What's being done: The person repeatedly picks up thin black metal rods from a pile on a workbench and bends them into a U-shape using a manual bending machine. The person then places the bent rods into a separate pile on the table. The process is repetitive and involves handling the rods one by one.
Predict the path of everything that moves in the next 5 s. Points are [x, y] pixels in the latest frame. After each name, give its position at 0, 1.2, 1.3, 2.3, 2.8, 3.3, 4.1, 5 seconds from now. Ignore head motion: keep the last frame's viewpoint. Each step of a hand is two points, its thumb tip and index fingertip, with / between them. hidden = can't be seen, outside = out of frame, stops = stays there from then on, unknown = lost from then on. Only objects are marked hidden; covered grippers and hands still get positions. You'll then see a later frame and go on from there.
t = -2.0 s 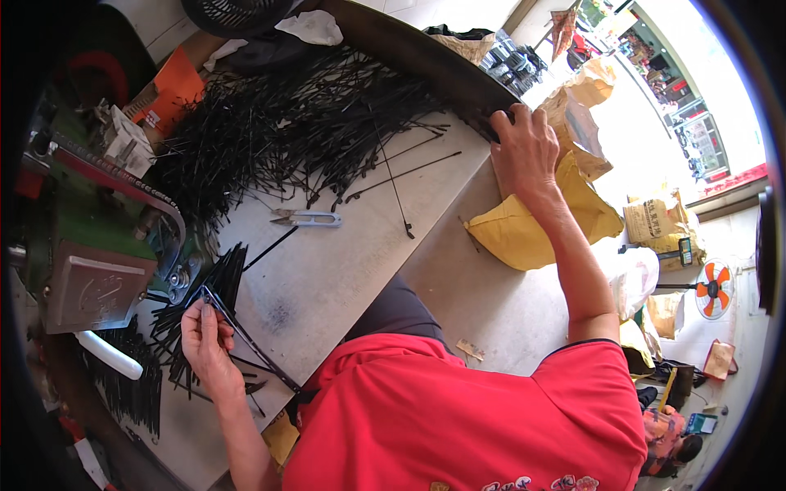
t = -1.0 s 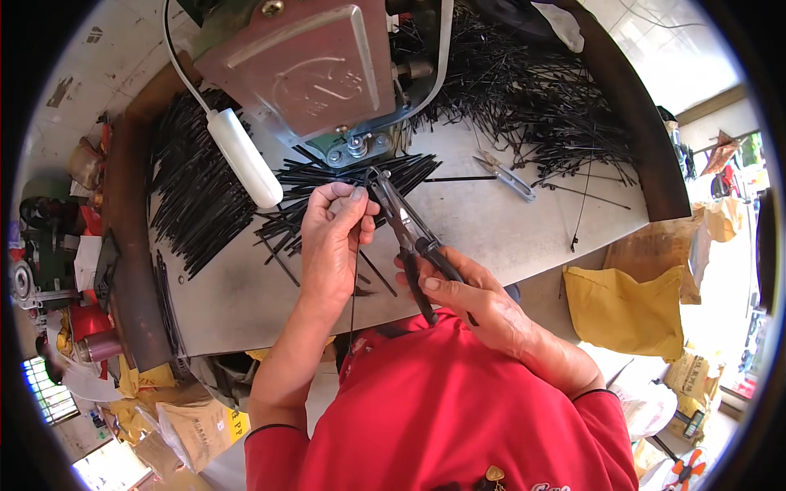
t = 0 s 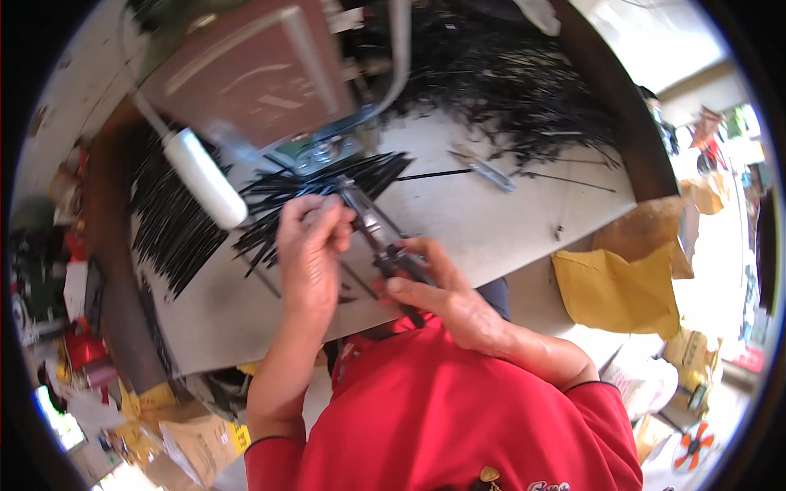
black-handled pliers: [387, 252] [543, 302] [563, 279] [602, 177] stops
hinged black rod assembly: [382, 222] [421, 230] [419, 232] [411, 229] [357, 216] [348, 229] [345, 238] [352, 231]
left hand: [333, 199]/[323, 201] [333, 215]/[327, 202] [333, 218]/[329, 204] [343, 208]/[349, 206] [371, 217]/[385, 202] [338, 181]/[331, 178] [335, 192]/[323, 193] [335, 185]/[321, 187]
right hand: [396, 286]/[395, 270] [524, 345]/[514, 282] [551, 320]/[549, 262] [374, 269]/[373, 250] [402, 243]/[392, 220] [367, 179]/[355, 168] [362, 185]/[345, 178] [357, 189]/[341, 182]

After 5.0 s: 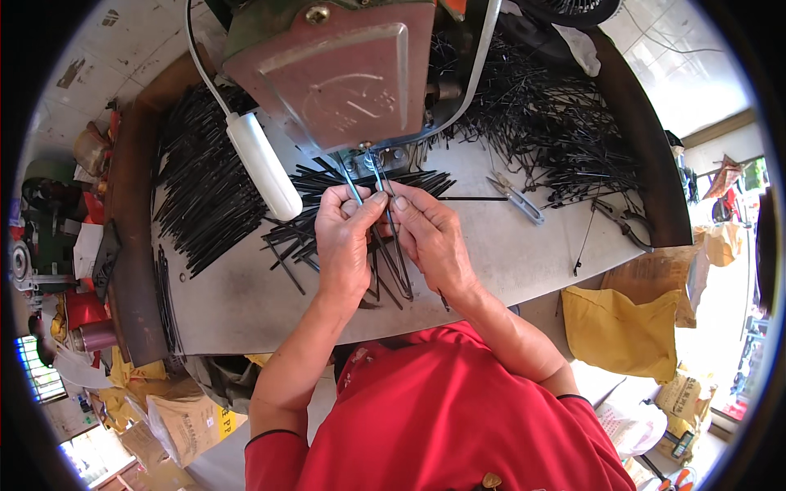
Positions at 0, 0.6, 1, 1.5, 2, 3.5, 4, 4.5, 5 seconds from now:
hinged black rod assembly: [391, 241] [385, 244] [332, 264] [201, 324] [165, 299] stops
short black metal rod: hidden hidden hidden hidden hidden [345, 175] [362, 179] stops
thin black hooked wire: hidden hidden hidden hidden hidden [398, 187] [383, 167] stops
left hand: [380, 194]/[364, 193] [380, 192]/[360, 189] [341, 238]/[322, 227] [197, 284]/[183, 269] [358, 290]/[376, 275] [354, 183]/[353, 166] [364, 175]/[365, 157] stops
right hand: [401, 201]/[384, 191] [403, 202]/[384, 191] [383, 250]/[373, 226] [469, 216]/[460, 204] [498, 172]/[508, 172] [405, 198]/[411, 191] [395, 180]/[398, 170] [402, 181]/[401, 172] [403, 182]/[400, 173]

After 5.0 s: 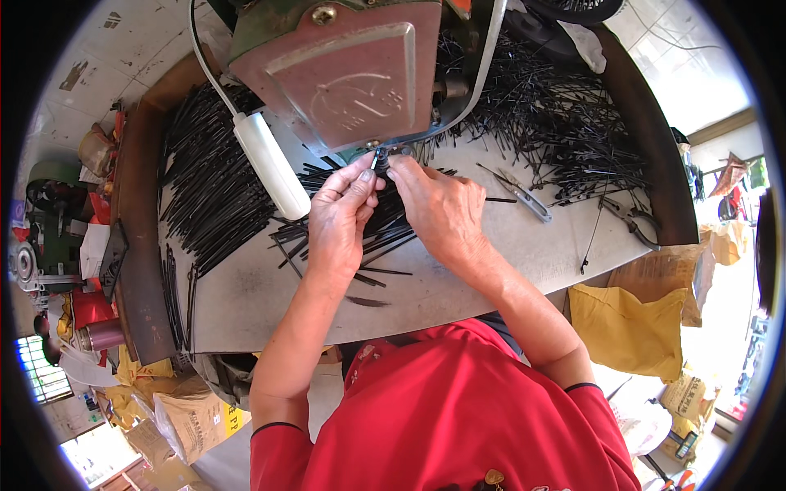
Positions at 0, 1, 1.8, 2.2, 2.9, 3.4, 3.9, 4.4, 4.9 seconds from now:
short black metal rod: [371, 179] [370, 181] [392, 208] [394, 226] [443, 247] [456, 239] [440, 203] [418, 192] [417, 190]
thin black hooked wire: [389, 166] [385, 168] [397, 175] [404, 226] [430, 229] [427, 200] [423, 173] [394, 166] [394, 167]
left hand: [371, 175]/[372, 156] [369, 174]/[373, 158] [382, 178]/[381, 171] [382, 212]/[375, 211] [416, 261]/[419, 263] [243, 198]/[237, 186] [262, 167]/[264, 145] [373, 169]/[370, 155] [372, 173]/[371, 157]
right hand: [411, 181]/[408, 171] [396, 178]/[400, 171] [406, 177]/[406, 173] [426, 225]/[413, 201] [429, 248]/[422, 238] [458, 242]/[458, 232] [422, 185]/[412, 192] [405, 177]/[395, 181] unknown

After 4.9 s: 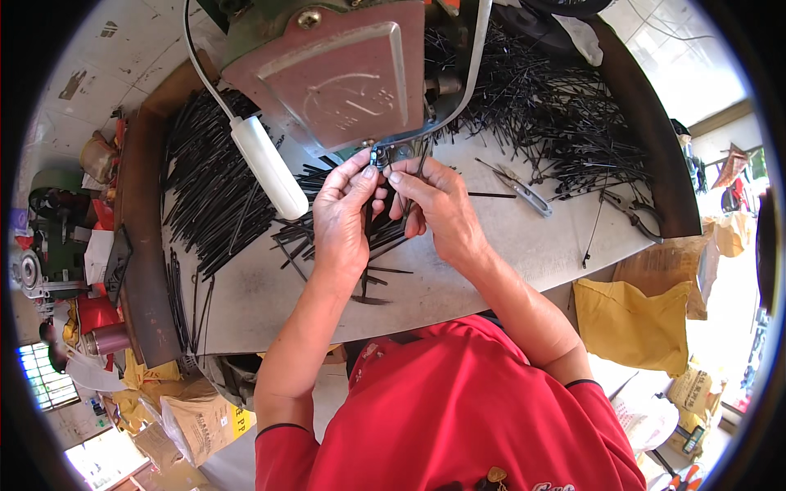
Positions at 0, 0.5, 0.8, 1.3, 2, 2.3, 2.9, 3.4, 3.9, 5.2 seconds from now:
short black metal rod: [416, 188] [415, 186] [417, 185] hidden hidden hidden [413, 154] [417, 150] hidden [370, 222]
long black metal rod: [367, 233] [376, 233] [361, 237] [338, 244] hidden hidden [339, 171] [339, 165] hidden [360, 235]
thin black rod with end fitting: [593, 232] [593, 232] [593, 232] [593, 232] [593, 232] [593, 232] [593, 232] [593, 232] [593, 232] [434, 254]

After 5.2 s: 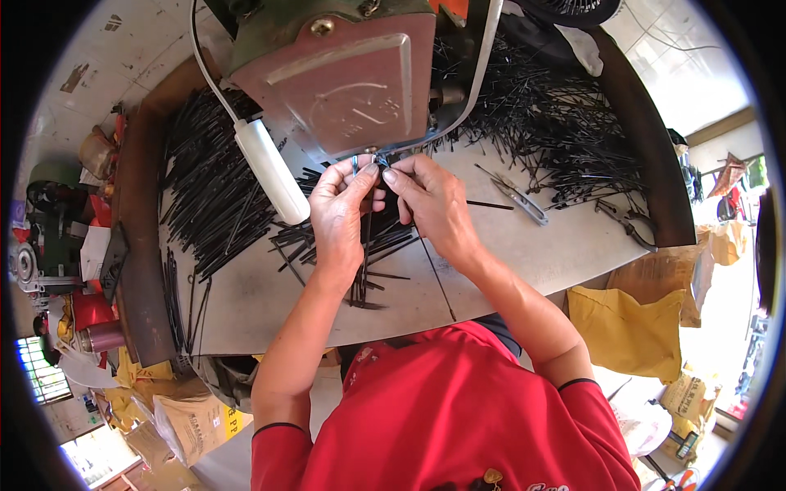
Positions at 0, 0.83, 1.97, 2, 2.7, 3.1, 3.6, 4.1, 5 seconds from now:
short black metal rod: [368, 227] [367, 227] [394, 235] [393, 235] [404, 227] [406, 221] [402, 224] [394, 236] hidden
long black metal rod: [359, 239] [358, 239] [379, 241] [378, 240] [387, 233] [389, 227] [384, 230] [379, 240] hidden
left hand: [373, 168]/[372, 162] [370, 164]/[370, 161] [384, 189]/[369, 192] [385, 188]/[370, 191] [385, 178]/[367, 183] [387, 174]/[368, 178] [382, 174]/[363, 179] [376, 170]/[355, 176] [273, 279]/[271, 261]
right hand: [394, 176]/[395, 182] [388, 165]/[384, 173] [408, 194]/[393, 193] [407, 193]/[392, 193] [403, 185]/[388, 185] [404, 180]/[389, 180] [400, 180]/[383, 183] [394, 177]/[384, 190] [498, 164]/[500, 166]

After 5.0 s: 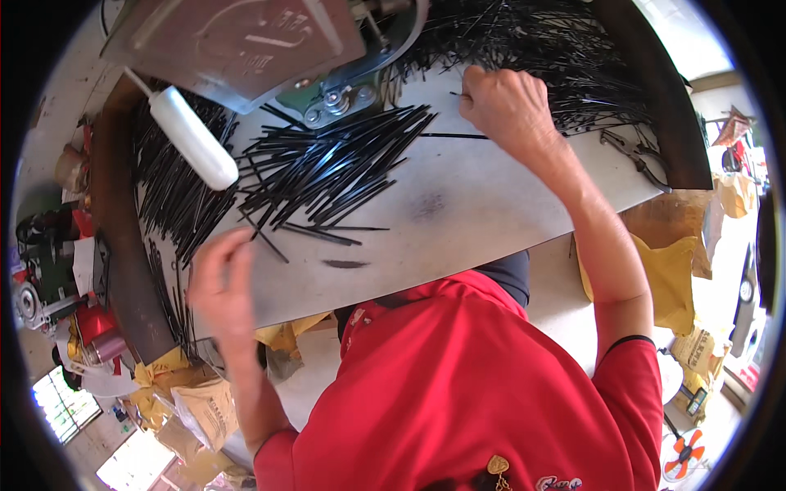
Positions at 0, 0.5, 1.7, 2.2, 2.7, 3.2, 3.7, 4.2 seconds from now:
short black metal rod: hidden hidden [324, 127] [328, 128] [327, 130] [326, 123] [342, 145] [377, 157]
thin black hooked wire: hidden [428, 115] [347, 119] [345, 120] [345, 118] [345, 118] [355, 132] [388, 153]
left hand: [242, 256]/[236, 237] [326, 192]/[327, 179] [321, 119]/[325, 106] [322, 124]/[328, 108] [326, 124]/[326, 107] [323, 127]/[327, 113] [335, 125]/[336, 123] [353, 154]/[362, 151]
right hand: [478, 91]/[482, 93] [450, 116]/[437, 108] [365, 132]/[362, 117] [363, 138]/[361, 122] [367, 138]/[359, 119] [362, 130]/[360, 123] [369, 139]/[364, 133] [409, 157]/[396, 134]

